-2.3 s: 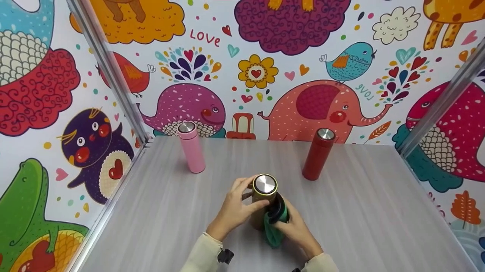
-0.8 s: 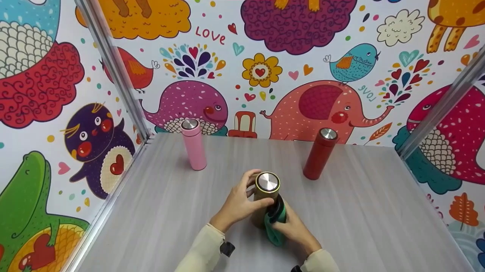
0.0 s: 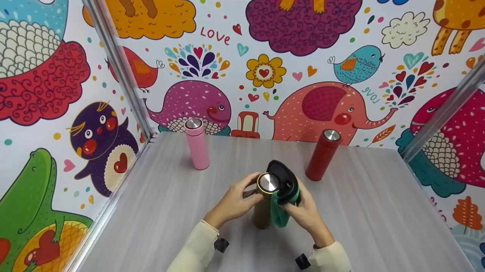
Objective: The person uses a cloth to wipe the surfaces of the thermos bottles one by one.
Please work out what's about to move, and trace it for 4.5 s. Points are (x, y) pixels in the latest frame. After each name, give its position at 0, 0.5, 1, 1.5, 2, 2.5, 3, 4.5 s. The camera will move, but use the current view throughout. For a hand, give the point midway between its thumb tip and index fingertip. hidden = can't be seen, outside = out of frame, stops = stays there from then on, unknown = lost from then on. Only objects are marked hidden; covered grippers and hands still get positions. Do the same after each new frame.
green and black cloth: (284, 192) (280, 202) (275, 218) (280, 198) (282, 190) (274, 216) stops
right hand: (279, 192) (276, 200) (273, 210) (276, 196) (277, 192) (270, 210) stops

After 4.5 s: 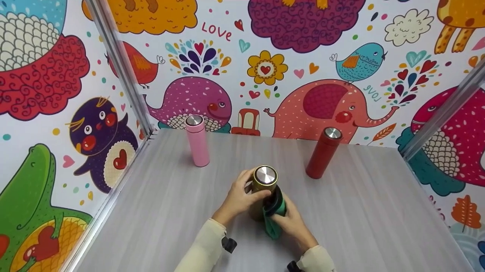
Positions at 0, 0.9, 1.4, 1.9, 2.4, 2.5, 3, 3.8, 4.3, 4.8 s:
gold thermos bottle: (261, 196) (259, 197) (260, 197) (258, 204) (260, 198) (260, 198) (254, 195) (243, 179) (236, 179) (243, 183)
green and black cloth: (274, 211) (288, 186) (288, 178) (283, 184) (287, 179) (291, 182) (288, 194) (306, 197) (289, 208) (296, 204)
left hand: (265, 183) (263, 183) (265, 183) (260, 184) (265, 183) (264, 183) (249, 183) (212, 179) (206, 182) (212, 183)
right hand: (271, 205) (275, 198) (276, 187) (266, 196) (275, 188) (278, 190) (289, 197) (305, 194) (289, 204) (297, 203)

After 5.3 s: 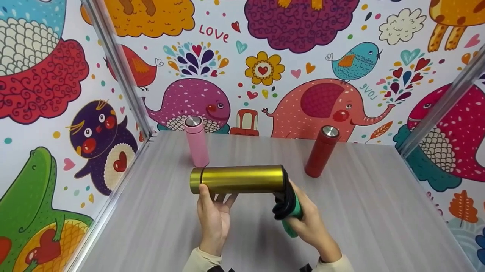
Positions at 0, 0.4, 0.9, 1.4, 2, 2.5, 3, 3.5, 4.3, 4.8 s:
gold thermos bottle: (237, 180) (236, 177) (238, 183) (237, 180) (238, 156) (255, 147) stops
green and black cloth: (288, 206) (289, 208) (289, 194) (288, 207) (300, 212) (306, 220) (308, 221) (315, 221) (315, 223) (329, 229)
left hand: (207, 184) (206, 182) (208, 186) (207, 184) (217, 152) (253, 133) (258, 135) (252, 149) (251, 206) (304, 145)
right hand: (286, 199) (291, 206) (288, 192) (287, 204) (299, 208) (307, 216) (307, 218) (316, 220) (316, 221) (327, 226)

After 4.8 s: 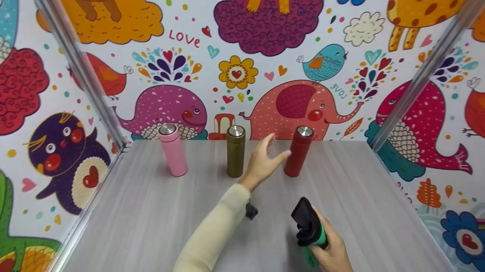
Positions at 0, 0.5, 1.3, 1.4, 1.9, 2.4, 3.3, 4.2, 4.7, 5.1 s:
red thermos bottle: (299, 152) (299, 152) (261, 189) (255, 199) (249, 211) (247, 213) (246, 212) (245, 210) stops
green and black cloth: (310, 228) (331, 234) (309, 223) (306, 222) (282, 202) (266, 201) (263, 223) (261, 204) (261, 224) (262, 203)
left hand: (281, 146) (303, 138) (265, 174) (259, 182) (251, 196) (249, 197) (248, 199) (246, 196) stops
right hand: (308, 225) (328, 231) (308, 221) (304, 220) (281, 202) (263, 203) (259, 217) (257, 209) (256, 222) (259, 207)

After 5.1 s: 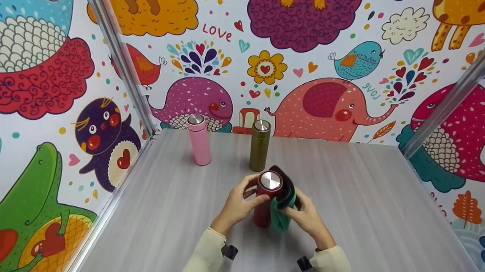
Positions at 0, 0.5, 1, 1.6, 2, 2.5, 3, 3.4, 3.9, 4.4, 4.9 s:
green and black cloth: (283, 197) (286, 191) (278, 217) (280, 199) (281, 187) (274, 207) (274, 215) (279, 191) (291, 185) (281, 187) (295, 189)
right hand: (280, 201) (282, 196) (274, 211) (276, 201) (279, 191) (270, 208) (270, 211) (277, 196) (283, 193) (265, 197) (280, 198)

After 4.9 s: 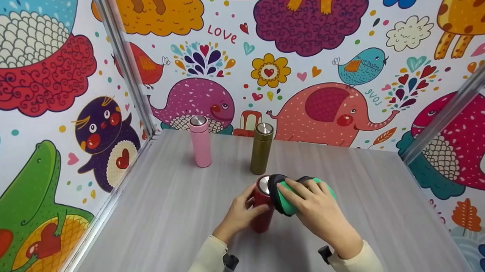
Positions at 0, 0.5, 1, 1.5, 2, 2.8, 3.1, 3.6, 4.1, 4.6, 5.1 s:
red thermos bottle: (263, 206) (260, 213) (263, 206) (261, 203) (239, 189) (233, 190) (238, 193) (228, 191) (235, 196) (237, 193) (252, 184)
green and black cloth: (299, 193) (282, 194) (289, 191) (295, 198) (311, 206) (288, 223) (291, 212) (282, 223) (290, 211) (288, 224) (301, 229)
left hand: (265, 196) (262, 198) (264, 196) (258, 195) (215, 188) (207, 193) (211, 195) (203, 196) (209, 200) (212, 199) (227, 185)
right hand: (283, 202) (265, 202) (277, 198) (291, 203) (314, 206) (289, 221) (292, 215) (284, 221) (290, 213) (286, 219) (300, 225)

